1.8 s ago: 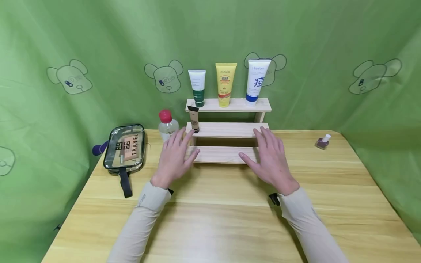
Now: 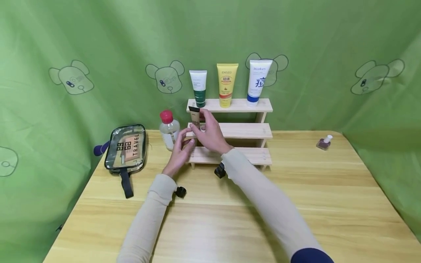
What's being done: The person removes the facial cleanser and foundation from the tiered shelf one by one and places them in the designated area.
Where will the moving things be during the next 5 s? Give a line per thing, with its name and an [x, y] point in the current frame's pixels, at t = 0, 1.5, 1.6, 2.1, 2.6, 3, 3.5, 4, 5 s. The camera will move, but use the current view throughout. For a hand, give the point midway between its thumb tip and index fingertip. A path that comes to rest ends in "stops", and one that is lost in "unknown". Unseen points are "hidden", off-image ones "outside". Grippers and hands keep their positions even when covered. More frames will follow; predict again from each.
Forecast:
small beige foundation tube with black cap: [195, 118] [226, 121] [230, 122] [251, 123] [266, 127] [275, 130] [278, 134] [279, 142] [274, 148]
right hand: [204, 118] [234, 120] [238, 123] [259, 123] [275, 125] [283, 127] [287, 131] [288, 137] [283, 142]

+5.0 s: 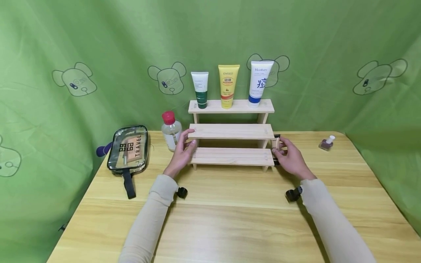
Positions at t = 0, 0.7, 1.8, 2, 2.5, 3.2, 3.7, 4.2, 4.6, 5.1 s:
right hand: [285, 143] [284, 149] [289, 141] [288, 138] [287, 124] [280, 111] [277, 93] [270, 88] [267, 88] [267, 85]

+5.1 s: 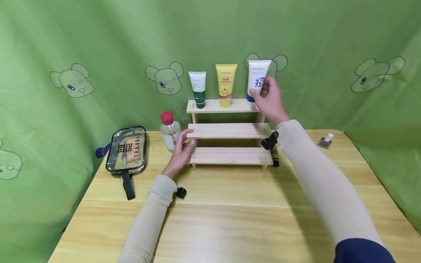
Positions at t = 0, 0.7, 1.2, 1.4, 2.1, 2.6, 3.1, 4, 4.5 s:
white and blue facial cleanser tube: [257, 81] [260, 85] [267, 95] [271, 102] [276, 128] [279, 145] [280, 158] [282, 176] [283, 181]
right hand: [265, 84] [267, 88] [273, 98] [276, 105] [285, 128] [288, 143] [289, 155] [290, 173] [292, 177]

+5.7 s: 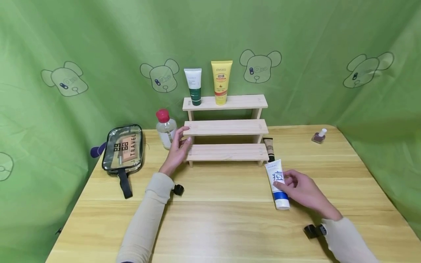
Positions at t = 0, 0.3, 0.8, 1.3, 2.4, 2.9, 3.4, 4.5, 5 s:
right hand: [287, 178] [287, 177] [286, 178] [289, 175] [277, 143] [267, 127] [260, 115] [243, 80] [238, 78]

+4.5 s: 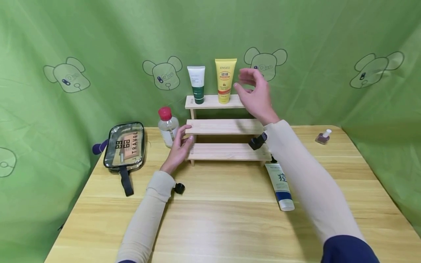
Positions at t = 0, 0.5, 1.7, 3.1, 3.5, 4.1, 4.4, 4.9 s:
yellow facial cleanser tube: [225, 80] [225, 80] [224, 82] [237, 87] [244, 89] [255, 92] [261, 95] [270, 108]
right hand: [247, 78] [242, 77] [235, 80] [248, 85] [254, 87] [265, 90] [270, 93] [279, 105]

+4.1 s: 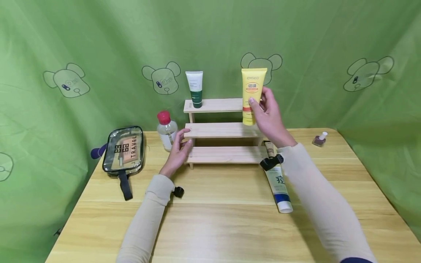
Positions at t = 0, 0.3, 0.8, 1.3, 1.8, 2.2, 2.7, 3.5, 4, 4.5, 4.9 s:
yellow facial cleanser tube: [252, 96] [258, 98] [267, 110] [274, 122] [278, 131] [286, 144] [289, 158] [294, 178] [297, 184] stops
right hand: [261, 94] [267, 97] [275, 107] [283, 119] [288, 128] [294, 140] [297, 153] [302, 169] [303, 174] [307, 175] [308, 176]

